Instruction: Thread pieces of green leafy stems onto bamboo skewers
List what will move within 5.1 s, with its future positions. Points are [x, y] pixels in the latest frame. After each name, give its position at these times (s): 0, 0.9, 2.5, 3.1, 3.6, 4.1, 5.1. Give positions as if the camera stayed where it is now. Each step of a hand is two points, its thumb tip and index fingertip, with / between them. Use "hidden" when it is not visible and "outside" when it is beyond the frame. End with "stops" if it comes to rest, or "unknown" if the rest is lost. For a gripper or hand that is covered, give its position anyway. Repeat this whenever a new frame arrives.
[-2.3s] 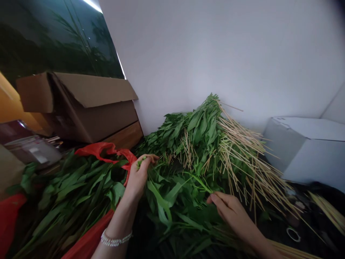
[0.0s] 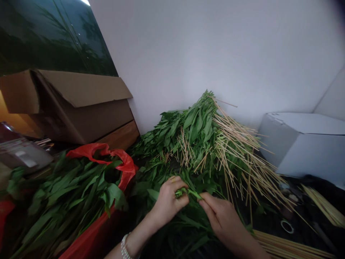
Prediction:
green leafy stem: [194, 194] [188, 212] hidden hidden hidden hidden hidden
green leafy stem: hidden hidden [187, 222] [180, 181] [189, 179] [192, 186] [190, 193]
bunch of plucked green leaves: [175, 198] [144, 148] hidden hidden hidden hidden hidden
left hand: [181, 189]/[185, 191] [154, 138]/[154, 137] unknown
right hand: [202, 202]/[201, 210] [205, 212]/[197, 210] [217, 227]/[217, 237] [210, 192]/[208, 195] [213, 189]/[210, 190] [211, 194]/[208, 195] [206, 202]/[201, 204]

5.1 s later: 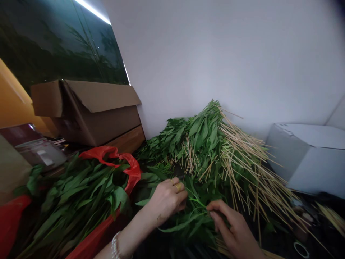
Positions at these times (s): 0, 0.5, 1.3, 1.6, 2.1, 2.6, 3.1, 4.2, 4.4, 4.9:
green leafy stem: [195, 201] [195, 200] [209, 197] [190, 192] [198, 200] [198, 199] [200, 207] [198, 205] [198, 207] [198, 203]
bunch of plucked green leaves: hidden [158, 194] hidden hidden hidden [164, 191] hidden [184, 220] [184, 222] [157, 189]
left hand: [184, 195]/[182, 200] [164, 176]/[166, 178] unknown
right hand: [211, 212]/[206, 214] [217, 205]/[213, 206] [213, 202]/[214, 203] [214, 201]/[214, 202] [212, 206]/[210, 208] [212, 204]/[212, 205] [208, 209]/[207, 206] [207, 214]/[202, 216] [206, 215]/[201, 220] [209, 211]/[206, 219]

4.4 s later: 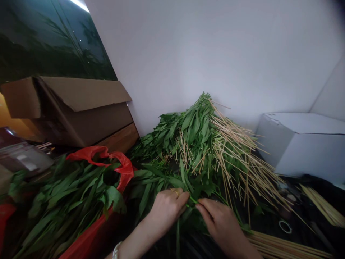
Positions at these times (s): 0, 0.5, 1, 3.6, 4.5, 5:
green leafy stem: [191, 199] [191, 196] [186, 194] hidden hidden hidden
green leafy stem: hidden hidden hidden [204, 182] [198, 187] [197, 191]
bunch of plucked green leaves: [178, 214] [149, 186] [150, 206] [141, 226] hidden hidden
left hand: [183, 200]/[185, 201] [154, 168]/[156, 172] [162, 175]/[160, 181] [152, 223]/[153, 243] [189, 196]/[194, 193] [189, 190]/[191, 190]
right hand: [198, 206]/[195, 210] [201, 201]/[199, 209] [200, 204]/[195, 202] [210, 189]/[207, 200] [205, 195]/[203, 207] [202, 200]/[201, 213]

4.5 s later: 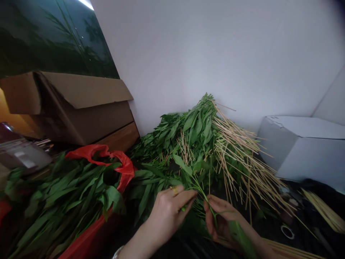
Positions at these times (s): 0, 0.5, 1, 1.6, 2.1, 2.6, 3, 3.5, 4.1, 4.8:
green leafy stem: [200, 189] [198, 193] [195, 189] [199, 190] [198, 194] [192, 199] [190, 195] [186, 199] [189, 210] [188, 208]
bunch of plucked green leaves: hidden hidden [160, 189] [145, 204] [188, 211] [180, 206] [137, 199] hidden hidden [158, 196]
left hand: [191, 199]/[196, 195] [190, 192]/[193, 192] [167, 186]/[173, 182] [161, 189]/[163, 181] [192, 201]/[196, 197] [184, 199]/[187, 198] [155, 198]/[154, 203] [178, 247]/[185, 236] [177, 209]/[181, 208] [168, 177]/[171, 183]
right hand: [207, 198]/[205, 210] [205, 203]/[203, 216] [207, 205]/[205, 218] [207, 202]/[205, 214] [205, 205]/[202, 217] [200, 209]/[196, 221] [202, 209]/[200, 217] [200, 213]/[195, 215] [199, 216]/[194, 218] [202, 212]/[195, 213]

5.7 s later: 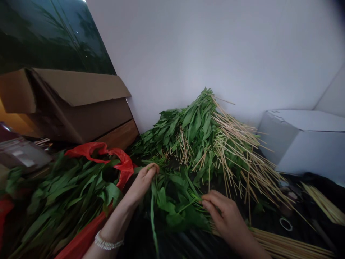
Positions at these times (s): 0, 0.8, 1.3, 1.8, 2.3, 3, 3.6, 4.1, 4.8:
green leafy stem: [190, 204] [186, 219] hidden hidden hidden hidden hidden hidden hidden
green leafy stem: hidden hidden [191, 204] [191, 203] [193, 193] [199, 176] [199, 178] [202, 177] [196, 184]
bunch of plucked green leaves: [154, 198] [177, 221] [140, 215] [156, 182] [156, 182] [148, 185] stops
left hand: [158, 168]/[159, 175] [190, 225]/[182, 235] [143, 175]/[140, 185] [162, 160]/[163, 166] [159, 162]/[163, 161] [162, 160]/[159, 150] [190, 185]/[194, 182] [187, 193]/[189, 187] [189, 191]/[194, 186]
right hand: [204, 201]/[200, 207] [195, 215]/[192, 227] [208, 206]/[208, 213] [210, 199]/[209, 206] [213, 193]/[211, 199] [209, 184]/[207, 189] [205, 187]/[205, 194] [206, 189]/[207, 190] [203, 195]/[205, 192]

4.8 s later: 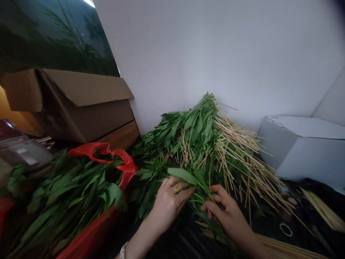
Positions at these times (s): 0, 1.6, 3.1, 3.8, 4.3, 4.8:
green leafy stem: [198, 187] [190, 194] [199, 201] [196, 201] [201, 186] [200, 199]
left hand: [191, 193]/[196, 189] [195, 233]/[204, 228] [194, 201]/[198, 196] [187, 200]/[187, 201] [188, 202]/[197, 192] [190, 191]/[190, 197]
right hand: [205, 198]/[207, 195] [204, 200]/[205, 197] [201, 205]/[199, 193] [208, 198]/[203, 198] [217, 192]/[212, 188] [208, 201]/[202, 201]

